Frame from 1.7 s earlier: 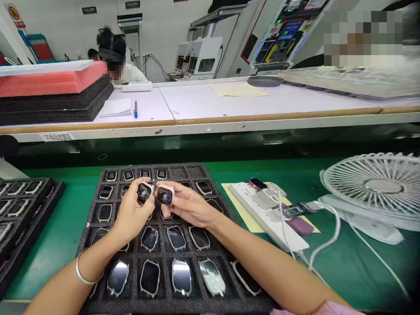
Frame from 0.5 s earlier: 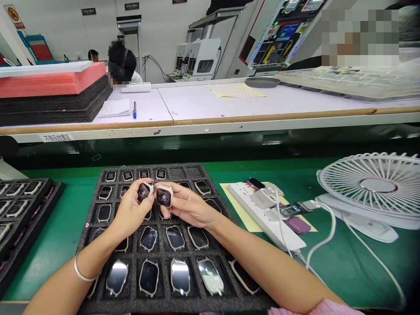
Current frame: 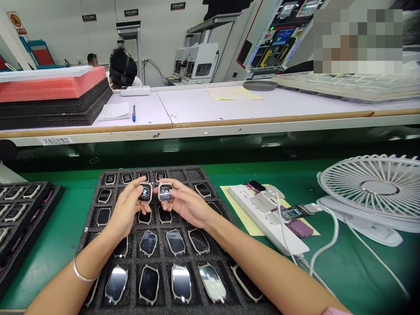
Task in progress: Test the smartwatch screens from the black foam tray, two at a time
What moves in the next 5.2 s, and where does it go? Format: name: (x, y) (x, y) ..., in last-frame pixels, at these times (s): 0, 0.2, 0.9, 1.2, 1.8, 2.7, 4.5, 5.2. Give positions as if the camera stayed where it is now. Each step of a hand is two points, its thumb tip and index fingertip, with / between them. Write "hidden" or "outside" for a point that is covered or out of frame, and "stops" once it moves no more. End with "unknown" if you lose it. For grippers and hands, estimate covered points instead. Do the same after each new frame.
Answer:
smartwatch with pale metal case: (146, 192) (148, 192) (150, 196) (151, 195) (151, 194) (153, 197) hidden (148, 187)
smartwatch with pale metal case: (165, 192) (165, 191) (167, 193) (167, 193) (167, 191) (169, 194) (212, 271) (167, 186)
left hand: (145, 184)/(146, 178) (146, 185)/(146, 179) (153, 197)/(150, 186) (154, 196)/(150, 186) (156, 201)/(151, 185) (154, 198)/(153, 189) unknown
right hand: (168, 189)/(160, 182) (167, 192)/(159, 181) (165, 195)/(161, 185) (166, 198)/(161, 185) (164, 203)/(162, 184) (166, 198)/(163, 187) (231, 300)/(191, 241) (171, 173)/(162, 175)

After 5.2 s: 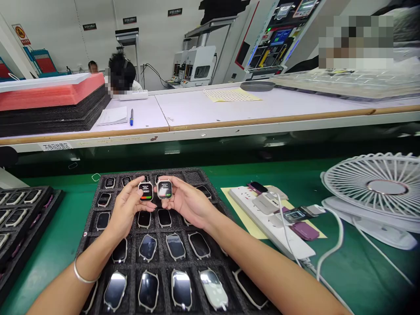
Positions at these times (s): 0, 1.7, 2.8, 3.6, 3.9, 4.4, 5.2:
smartwatch with pale metal case: (146, 191) hidden (147, 185) (154, 191) (154, 189) (142, 142) (124, 36)
smartwatch with pale metal case: (165, 189) hidden (175, 182) (180, 186) (178, 183) (168, 136) (180, 18)

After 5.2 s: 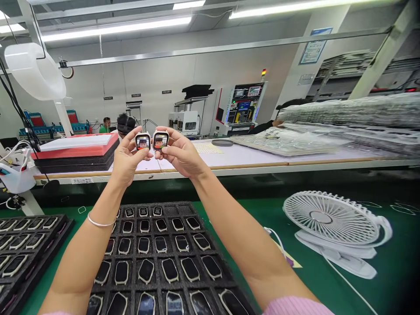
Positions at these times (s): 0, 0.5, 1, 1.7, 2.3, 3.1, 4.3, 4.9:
smartwatch with pale metal case: (142, 142) (142, 144) (141, 151) (145, 204) (149, 212) (148, 214) (143, 211) (151, 213)
smartwatch with pale metal case: (161, 141) (159, 143) (157, 151) (158, 203) (159, 209) (160, 208) (157, 205) (167, 204)
left hand: (152, 149)/(141, 127) (152, 151)/(141, 129) (146, 160)/(140, 136) (151, 211)/(147, 190) (153, 218)/(150, 203) (149, 221)/(147, 208) (147, 222)/(142, 204) (157, 224)/(152, 208)
right hand: (161, 151)/(157, 130) (161, 153)/(156, 133) (160, 161)/(153, 141) (160, 213)/(155, 194) (162, 218)/(156, 205) (164, 217)/(157, 209) (165, 210)/(159, 206) (170, 212)/(165, 202)

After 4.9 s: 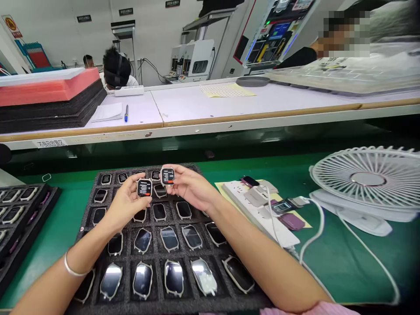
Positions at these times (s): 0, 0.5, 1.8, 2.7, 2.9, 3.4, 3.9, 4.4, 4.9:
smartwatch with pale metal case: (144, 187) (177, 169) (170, 173) stops
smartwatch with pale metal case: (168, 176) (191, 166) (186, 171) stops
smartwatch with pale metal case: (100, 196) (100, 196) (116, 181) (132, 193) stops
smartwatch with pale metal case: (120, 194) (120, 194) (147, 185) (150, 199) stops
left hand: (153, 197)/(146, 175) (177, 175)/(173, 165) (121, 186)/(120, 178) (143, 196)/(138, 184) stops
right hand: (171, 181)/(164, 167) (188, 174)/(183, 163) (141, 182)/(145, 181) (155, 200)/(143, 187) stops

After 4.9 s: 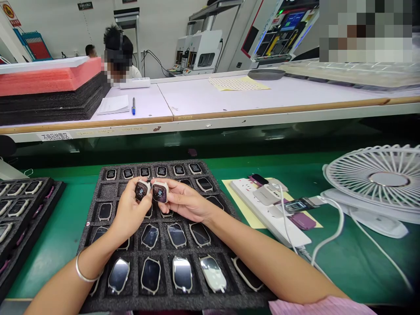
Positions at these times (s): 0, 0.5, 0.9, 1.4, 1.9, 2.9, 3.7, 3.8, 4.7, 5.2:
smartwatch with pale metal case: (159, 192) (160, 194) (160, 193) (159, 194) (165, 184) (162, 186) (161, 190) (161, 190) (162, 192) (162, 194)
left hand: (151, 192)/(146, 180) (150, 191)/(147, 180) (151, 192)/(147, 180) (151, 192)/(147, 180) (146, 183)/(145, 172) (153, 191)/(144, 177) (152, 193)/(145, 178) stops
right hand: (167, 197)/(153, 181) (167, 197)/(153, 182) (167, 197)/(152, 182) (166, 197)/(153, 183) (167, 185)/(160, 174) (167, 184)/(158, 175) (168, 195)/(153, 180) (168, 195)/(154, 181) (169, 197)/(154, 183) (169, 198)/(154, 185)

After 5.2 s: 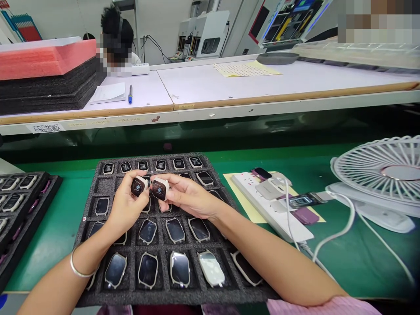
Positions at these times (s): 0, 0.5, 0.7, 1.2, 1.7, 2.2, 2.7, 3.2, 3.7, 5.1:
smartwatch with pale metal case: (138, 186) (139, 186) (139, 185) (139, 186) (140, 186) (145, 182) (146, 184) (147, 185) stops
smartwatch with pale metal case: (159, 189) (159, 189) (159, 190) (159, 190) (159, 191) (164, 180) (163, 181) stops
left hand: (150, 190)/(145, 174) (150, 191)/(145, 175) (150, 190)/(145, 174) (149, 188)/(145, 174) (150, 189)/(146, 174) (145, 182)/(143, 169) (146, 186)/(144, 173) stops
right hand: (167, 194)/(152, 180) (167, 195)/(152, 180) (167, 194)/(151, 180) (166, 195)/(151, 181) (167, 195)/(151, 182) (164, 181)/(159, 169) (164, 186)/(158, 172) (163, 185)/(158, 174) (163, 188)/(158, 174) (163, 189)/(159, 176)

